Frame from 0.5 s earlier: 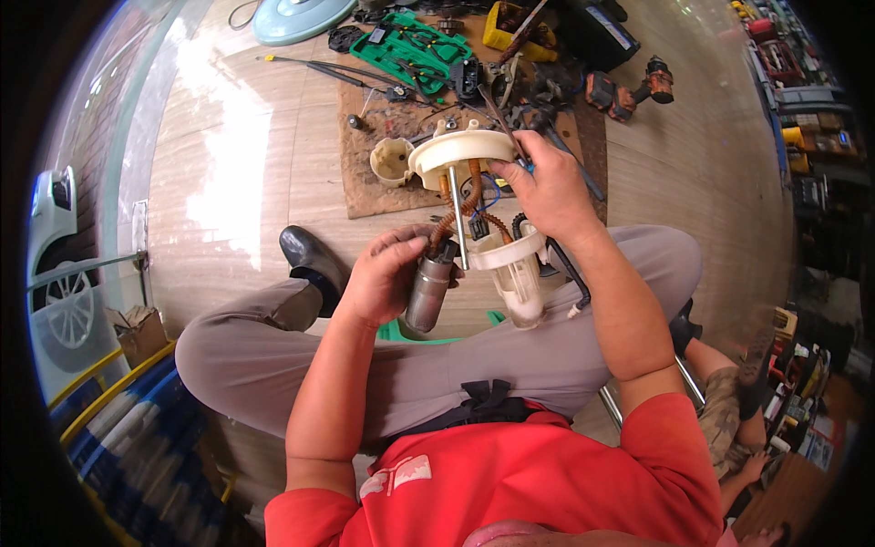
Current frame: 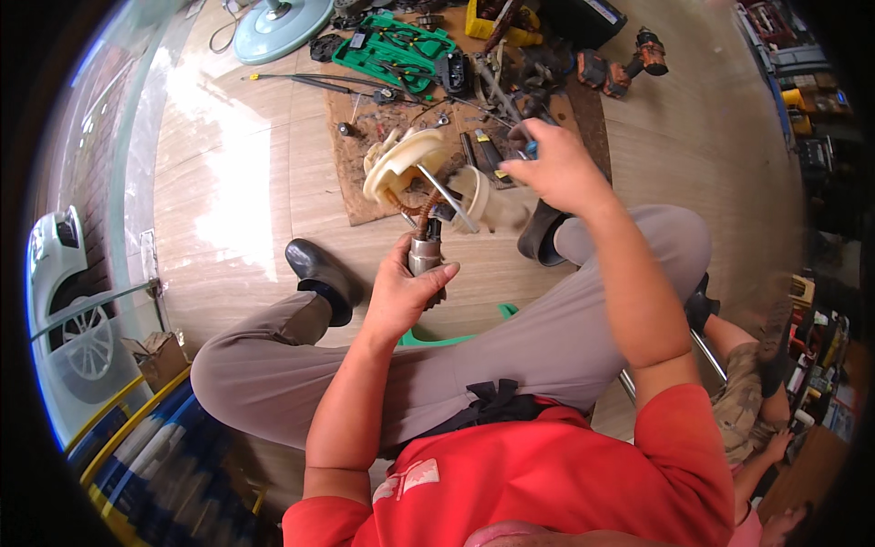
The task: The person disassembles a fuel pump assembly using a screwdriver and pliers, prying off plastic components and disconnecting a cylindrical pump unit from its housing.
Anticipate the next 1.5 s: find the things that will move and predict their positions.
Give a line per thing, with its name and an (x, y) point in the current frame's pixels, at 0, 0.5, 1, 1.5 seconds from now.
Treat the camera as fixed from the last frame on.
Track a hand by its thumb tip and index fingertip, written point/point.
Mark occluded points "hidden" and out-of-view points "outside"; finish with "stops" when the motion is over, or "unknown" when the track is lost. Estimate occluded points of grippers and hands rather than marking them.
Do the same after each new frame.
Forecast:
white plastic fuel pump assembly with metal cylinder: (429, 202) (405, 190) (411, 197) (415, 200)
blue-handled screwdriver: (511, 112) (469, 201) (485, 230) (491, 235)
left hand: (457, 268)/(440, 251) (421, 248)/(416, 231) (430, 249)/(419, 241) (443, 255)/(422, 237)
right hand: (508, 163)/(515, 139) (513, 242)/(481, 194) (520, 243)/(513, 226) (522, 242)/(518, 231)

